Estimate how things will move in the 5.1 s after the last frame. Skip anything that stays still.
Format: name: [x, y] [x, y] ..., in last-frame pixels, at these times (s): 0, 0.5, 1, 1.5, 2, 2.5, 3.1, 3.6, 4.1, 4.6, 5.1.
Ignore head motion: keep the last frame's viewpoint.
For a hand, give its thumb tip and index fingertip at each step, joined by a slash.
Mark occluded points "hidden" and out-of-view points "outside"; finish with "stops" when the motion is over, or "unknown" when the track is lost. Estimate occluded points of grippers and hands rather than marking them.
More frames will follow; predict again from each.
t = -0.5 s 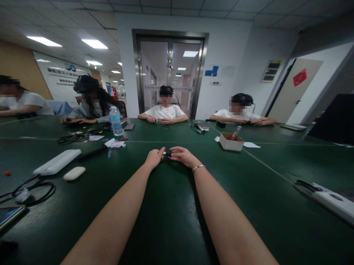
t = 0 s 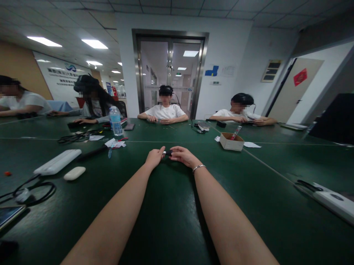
left hand: [165, 147]/[164, 157] [166, 150]/[165, 153] [167, 152]/[166, 151] [166, 147]/[164, 156] [168, 150]/[165, 155] [169, 152]/[166, 153] [167, 150]/[164, 156] [167, 151]/[166, 152] stops

